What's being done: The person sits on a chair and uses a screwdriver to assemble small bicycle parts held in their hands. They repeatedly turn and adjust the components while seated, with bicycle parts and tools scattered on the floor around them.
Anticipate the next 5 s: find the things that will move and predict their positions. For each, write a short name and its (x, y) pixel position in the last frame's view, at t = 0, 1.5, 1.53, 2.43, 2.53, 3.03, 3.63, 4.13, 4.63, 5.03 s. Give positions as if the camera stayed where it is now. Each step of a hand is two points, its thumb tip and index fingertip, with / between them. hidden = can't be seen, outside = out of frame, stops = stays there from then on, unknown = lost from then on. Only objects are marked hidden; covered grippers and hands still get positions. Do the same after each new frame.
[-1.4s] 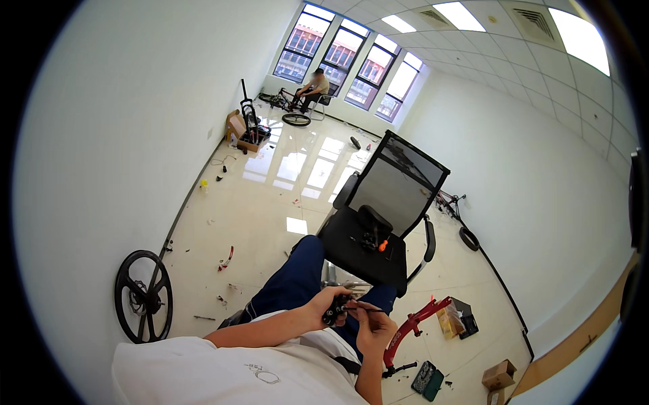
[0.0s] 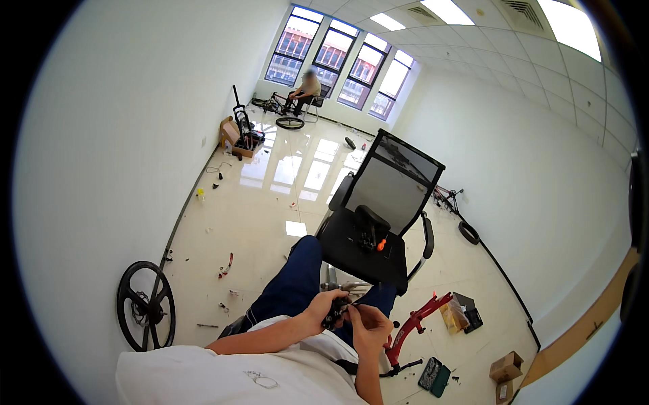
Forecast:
small black bicycle component: (336, 312) (324, 304) (323, 306) (322, 312) (324, 311) (324, 312) (334, 307) stops
black hex key: (355, 302) (361, 306) (360, 308) (360, 311) (359, 309) (362, 312) (372, 308) (372, 305) (372, 302) (378, 302)
left hand: (344, 293)/(348, 302) (334, 284)/(337, 292) (333, 285)/(337, 293) (337, 293)/(337, 299) (336, 294)/(337, 299) (337, 293)/(340, 298) (347, 308)/(347, 298) stops
right hand: (352, 309)/(354, 307) (344, 306)/(351, 303) (343, 307)/(350, 304) (347, 308)/(352, 307) (347, 308)/(351, 307) (351, 311)/(359, 294) (360, 308)/(366, 299) (366, 308)/(368, 305) (364, 305)/(364, 302) (365, 307)/(363, 303)

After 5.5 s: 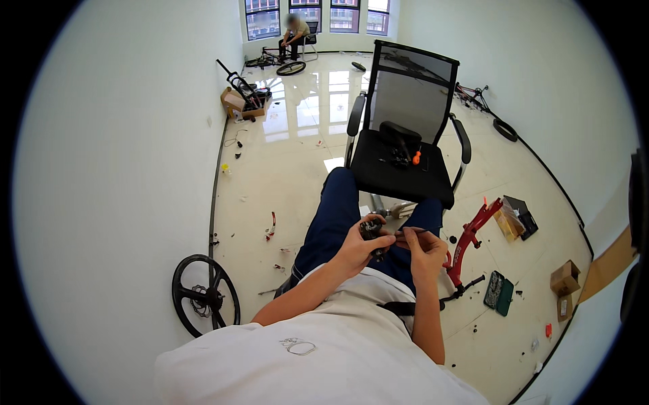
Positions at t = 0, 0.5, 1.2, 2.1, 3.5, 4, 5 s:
small black bicycle component: (373, 237) (373, 233) (375, 237) (378, 243) (376, 249) (376, 252) (381, 248)
black hex key: (412, 232) (408, 224) (424, 218) (420, 233) (421, 235) (417, 235) (414, 234)
left hand: (391, 237)/(385, 222) (391, 235)/(385, 221) (389, 235)/(386, 223) (393, 242)/(389, 227) (391, 240)/(392, 232) stops

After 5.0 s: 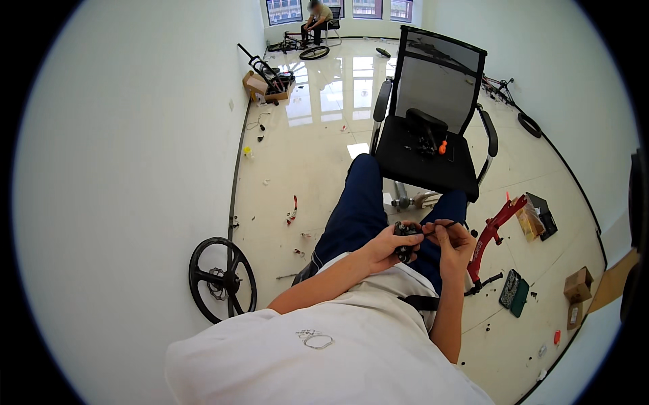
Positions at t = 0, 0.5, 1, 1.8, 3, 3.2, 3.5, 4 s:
small black bicycle component: (406, 241) (396, 228) (398, 222) (404, 220) (393, 218) (388, 207) (394, 229) (402, 246)
black hex key: (440, 229) (460, 223) (425, 238) (418, 259) (407, 250) (409, 250) (403, 256) (407, 247)
left hand: (420, 238)/(420, 229) (409, 214)/(408, 211) (412, 205)/(412, 204) (415, 213)/(413, 205) (406, 209)/(399, 200) (402, 201)/(397, 196) (405, 211)/(404, 209) (411, 229)/(414, 231)
right hand: (439, 226)/(436, 222) (468, 211)/(458, 227) (433, 235)/(441, 248) (422, 231)/(430, 249) (410, 215)/(405, 236) (411, 221)/(406, 235) (408, 234)/(407, 242) (399, 256)/(410, 240)

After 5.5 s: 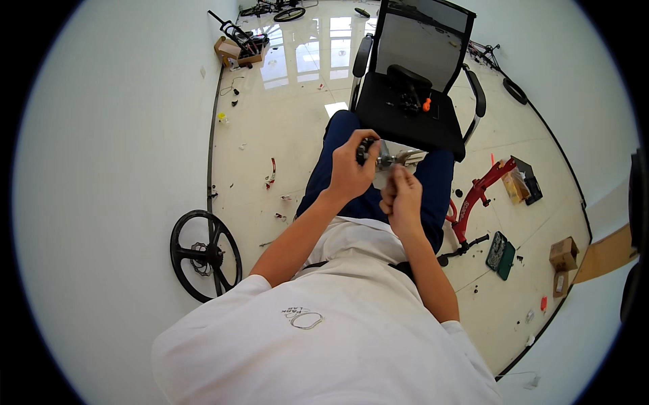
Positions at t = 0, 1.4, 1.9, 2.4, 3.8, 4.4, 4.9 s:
small black bicycle component: (365, 151) (378, 170) (385, 184) (390, 196) (378, 169) (364, 160) (377, 174)
black hex key: (391, 180) (399, 194) (398, 228) (395, 222) (384, 195) (376, 177) (387, 159)
left hand: (376, 142)/(374, 138) (390, 153)/(390, 148) (393, 188)/(401, 195) (402, 188)/(405, 181) (389, 163)/(380, 158) (377, 146)/(369, 168) (381, 159)/(375, 181)
right hand: (398, 166)/(389, 176) (407, 158)/(409, 189) (391, 183)/(402, 204) (392, 183)/(394, 194) (376, 167)/(384, 180) (381, 172)/(376, 202) (392, 153)/(387, 178)

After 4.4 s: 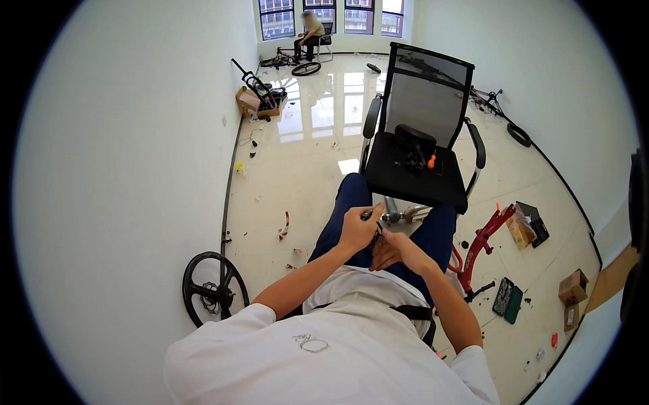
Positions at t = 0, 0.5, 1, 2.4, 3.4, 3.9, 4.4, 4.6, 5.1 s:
small black bicycle component: (370, 218) (381, 230) (373, 245) (371, 251) (387, 236) (390, 239) stops
black hex key: (379, 233) (390, 216) (382, 207) (380, 216) (406, 209) hidden hidden hidden (387, 239)
left hand: (381, 204)/(375, 224) (385, 216)/(380, 237) (380, 215)/(382, 228) (378, 216)/(382, 233) (391, 218)/(390, 238) (385, 232)/(384, 235) (398, 226)/(402, 227) (396, 212)/(402, 213) (391, 219)/(383, 236)
right hand: (384, 228)/(379, 255) (395, 211)/(390, 233) (381, 205)/(376, 216) (376, 222)/(378, 219) (406, 184)/(417, 206) (366, 210)/(377, 222) (378, 227)/(394, 237) (377, 190)/(381, 185) (372, 229)/(383, 241)

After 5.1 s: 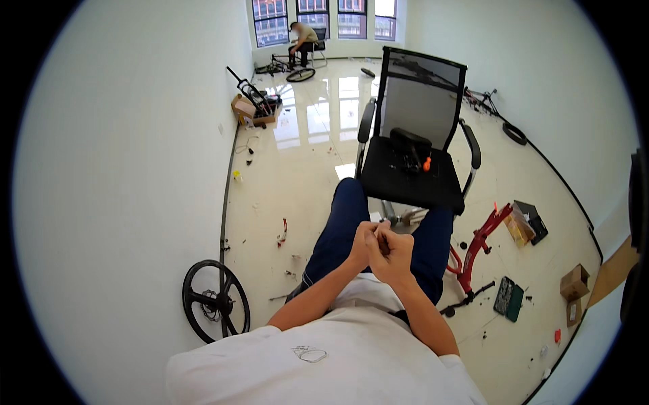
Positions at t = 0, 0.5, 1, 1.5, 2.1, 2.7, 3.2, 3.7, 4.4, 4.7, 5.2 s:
black hex key: (384, 243) hidden hidden hidden hidden (392, 218) (397, 208) (402, 196) hidden hidden hidden
left hand: (389, 222)/(381, 240) (394, 221)/(392, 241) (383, 215)/(393, 229) (402, 234)/(400, 248) (399, 219)/(402, 230) (393, 217)/(392, 234) (403, 204)/(396, 220) (398, 211)/(395, 228) (411, 235)/(404, 246) (401, 224)/(397, 238) (385, 215)/(389, 229)
right hand: (369, 233)/(381, 244) (344, 269)/(361, 278) (366, 204)/(369, 188) (382, 256)/(393, 255) (367, 217)/(385, 229) (391, 195)/(396, 214) (389, 211)/(403, 231) (400, 176)/(410, 199) (372, 252)/(387, 262) (383, 205)/(397, 222) (375, 224)/(383, 211)

